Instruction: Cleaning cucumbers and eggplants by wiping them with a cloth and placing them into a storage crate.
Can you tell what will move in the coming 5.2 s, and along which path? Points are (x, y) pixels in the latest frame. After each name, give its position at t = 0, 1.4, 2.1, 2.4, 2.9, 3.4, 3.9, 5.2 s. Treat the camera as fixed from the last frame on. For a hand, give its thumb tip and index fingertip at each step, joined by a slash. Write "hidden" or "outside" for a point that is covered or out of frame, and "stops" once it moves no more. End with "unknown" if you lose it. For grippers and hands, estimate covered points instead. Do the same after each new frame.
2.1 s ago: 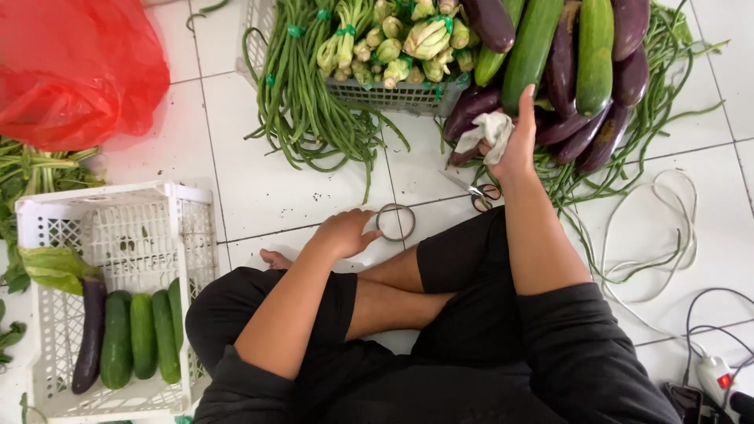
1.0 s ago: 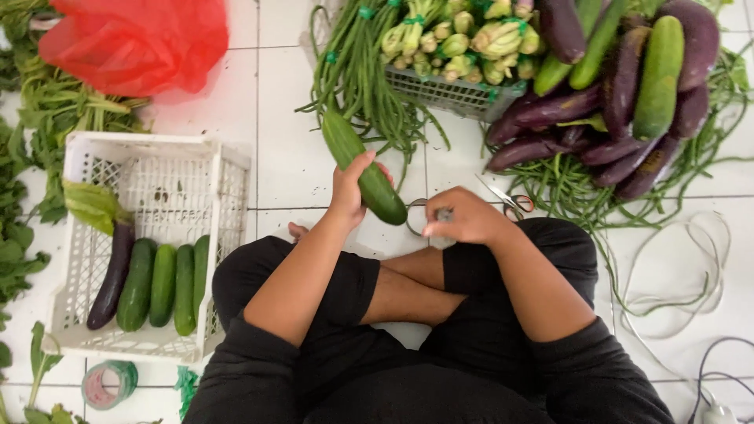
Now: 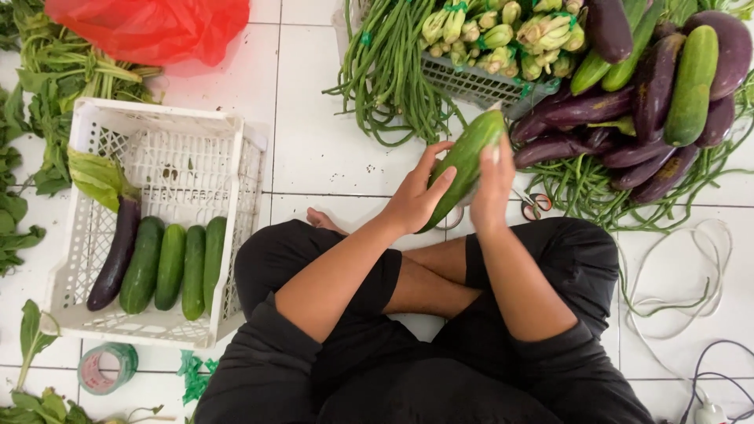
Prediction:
dark green cucumber: (461, 167) (434, 160) (464, 165) (451, 189) (447, 200) (443, 212) (436, 188) (419, 183)
white cloth: (495, 147) (523, 130) (433, 181) (450, 168) (475, 183) (444, 182) (463, 146) (437, 138)
left hand: (451, 168)/(454, 145) (451, 171)/(427, 148) (451, 202)/(432, 202) (452, 211)/(438, 186) (454, 213)/(445, 182) (462, 209)/(454, 182) (449, 201)/(442, 164) (436, 190)/(423, 158)
right hand: (486, 150)/(495, 123) (526, 171)/(541, 179) (413, 234)/(422, 182) (472, 174)/(468, 165) (550, 143)/(539, 146) (476, 155)/(478, 161) (479, 160)/(505, 131) (442, 158)/(449, 122)

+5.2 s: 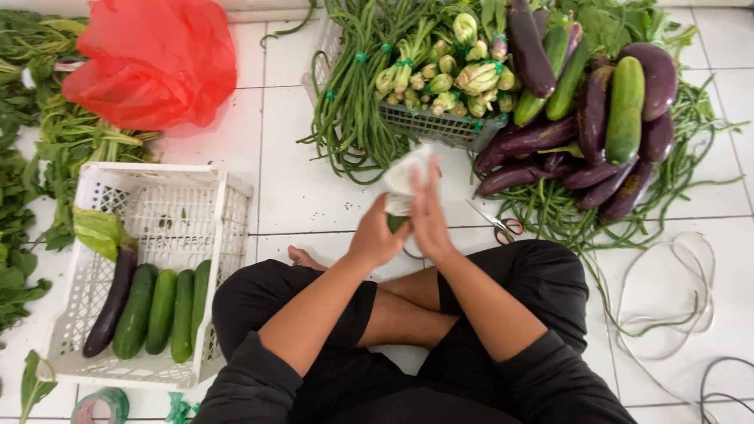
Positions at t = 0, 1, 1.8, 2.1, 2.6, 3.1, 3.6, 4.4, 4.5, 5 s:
dark green cucumber: (397, 218) (424, 217) (384, 182) (381, 190) (371, 203) (414, 230) (417, 212) (410, 232) stops
white cloth: (408, 177) (449, 200) (396, 242) (409, 219) (419, 190) (397, 184) (422, 181) (399, 206) (404, 202) (395, 198)
left hand: (413, 223)/(400, 195) (416, 229)/(417, 192) (410, 196)/(374, 173) (403, 198)/(385, 175) (377, 197)/(364, 177) (436, 242)/(423, 216) (432, 230)/(415, 200) (423, 234)/(414, 228) (424, 233)/(411, 224) (421, 230)/(402, 214)
right hand: (414, 194)/(418, 162) (484, 167)/(473, 195) (403, 224)/(391, 232) (431, 208)/(410, 209) (450, 195)/(427, 178) (424, 196)/(416, 204) (450, 175)/(446, 180) (422, 202)/(408, 194) (417, 208)/(401, 194) (414, 205)/(396, 190)

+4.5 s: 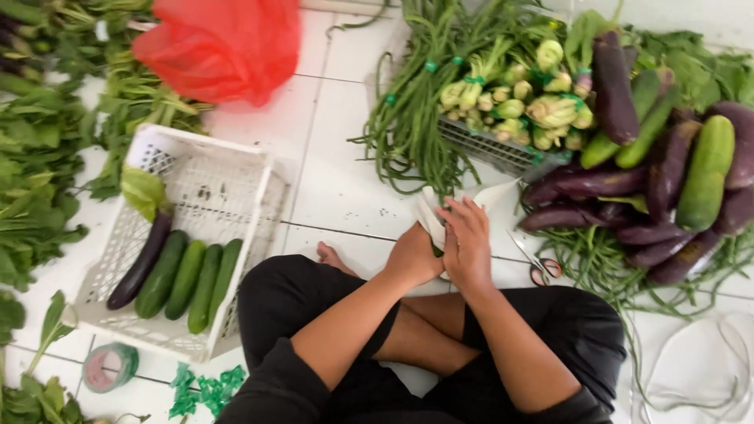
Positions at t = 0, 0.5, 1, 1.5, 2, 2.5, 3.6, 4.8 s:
dark green cucumber: (437, 249) (432, 245) (439, 243) (445, 240) (452, 237) (451, 234) (421, 213) (429, 235)
white cloth: (438, 216) (430, 211) (438, 211) (431, 212) (470, 215) (468, 203) (424, 211) (425, 218)
left hand: (454, 251)/(441, 239) (451, 247)/(433, 227) (457, 256)/(442, 226) (461, 253)/(445, 225) (450, 259)/(455, 214) (465, 252)/(455, 225) (418, 193)/(427, 196) (409, 212)/(429, 228)
right hand: (451, 224)/(437, 207) (448, 220)/(432, 203) (439, 231)/(430, 214) (438, 226)/(433, 200) (475, 205)/(464, 199) (470, 209)/(491, 180) (431, 227)/(436, 200) (450, 205)/(460, 180)

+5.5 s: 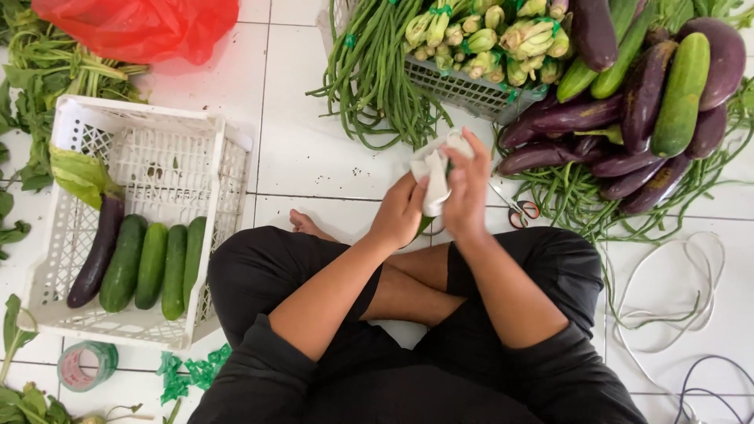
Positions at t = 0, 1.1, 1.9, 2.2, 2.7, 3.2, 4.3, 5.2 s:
dark green cucumber: (429, 206) (418, 206) (438, 197) (407, 208) (444, 198) (394, 213) (410, 217) (409, 229)
white cloth: (437, 168) (437, 183) (463, 161) (422, 154) (463, 152) (394, 133) (436, 158) (432, 165)
left hand: (424, 175)/(437, 181) (434, 200)/(430, 183) (448, 211)/(438, 172) (418, 174)/(417, 160) (457, 219)/(449, 178) (369, 164)/(389, 159) (402, 182)/(426, 162) (404, 184)/(416, 161)
right hand: (453, 173)/(438, 150) (455, 158)/(448, 150) (461, 154)/(465, 155) (436, 165)/(446, 131) (488, 148)/(469, 137) (396, 197)/(388, 164) (422, 177)/(411, 156) (405, 226)/(407, 191)

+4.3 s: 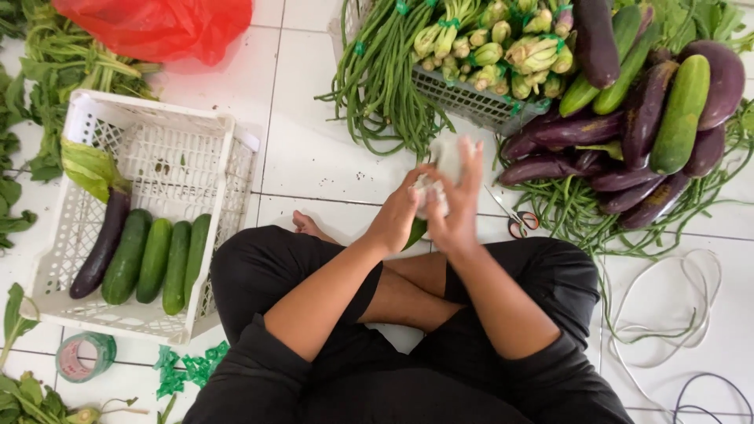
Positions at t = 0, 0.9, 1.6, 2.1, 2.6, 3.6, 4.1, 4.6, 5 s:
dark green cucumber: (418, 224) (416, 236) (406, 188) (400, 167) (405, 171) (449, 212) (421, 211) (439, 196) (438, 209)
white cloth: (445, 167) (442, 174) (409, 191) (418, 204) (415, 198) (472, 165) (429, 171) (493, 172) (463, 165)
left hand: (412, 189)/(435, 170) (413, 191)/(425, 169) (378, 192)/(399, 165) (373, 186)/(397, 156) (372, 177)/(395, 151) (444, 243)/(443, 191) (425, 230)/(421, 188) (429, 228)/(427, 180) (433, 234)/(435, 186)
right hand: (431, 185)/(421, 164) (412, 232)/(415, 198) (395, 248)/(401, 208) (395, 241)/(417, 197) (418, 204)/(406, 200) (494, 164)/(484, 163) (430, 178)/(441, 149) (504, 167)/(500, 154) (463, 169)/(461, 167)

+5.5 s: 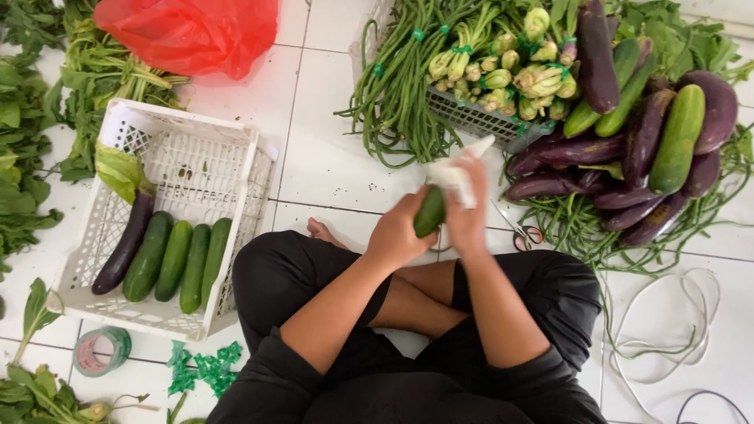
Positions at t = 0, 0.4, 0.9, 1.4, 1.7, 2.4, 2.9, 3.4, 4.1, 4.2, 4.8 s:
dark green cucumber: (430, 212) (417, 210) (433, 211) (459, 219) (453, 205) (418, 199) (439, 217) (438, 214) (446, 215) (428, 211) (435, 223)
white cloth: (457, 174) (439, 182) (465, 185) (499, 177) (508, 178) (445, 214) (473, 197) (466, 193) (482, 173) (462, 183) (457, 195)
left hand: (435, 233)/(427, 187) (431, 227)/(414, 188) (443, 234)/(433, 187) (438, 257)/(452, 200) (421, 222)/(431, 185) (433, 190)/(421, 171) (457, 228)/(445, 199) (448, 229)/(440, 193) (442, 202)/(447, 193) (425, 189)/(433, 183) (439, 205)/(440, 193)
right hand: (446, 180)/(452, 163) (429, 200)/(433, 169) (458, 191)/(477, 162) (505, 165)/(502, 169) (520, 175)/(508, 182) (428, 212)/(429, 205) (457, 189)/(449, 191) (473, 193)/(470, 189) (498, 172)/(463, 166) (465, 173)/(447, 181) (448, 189)/(457, 177)

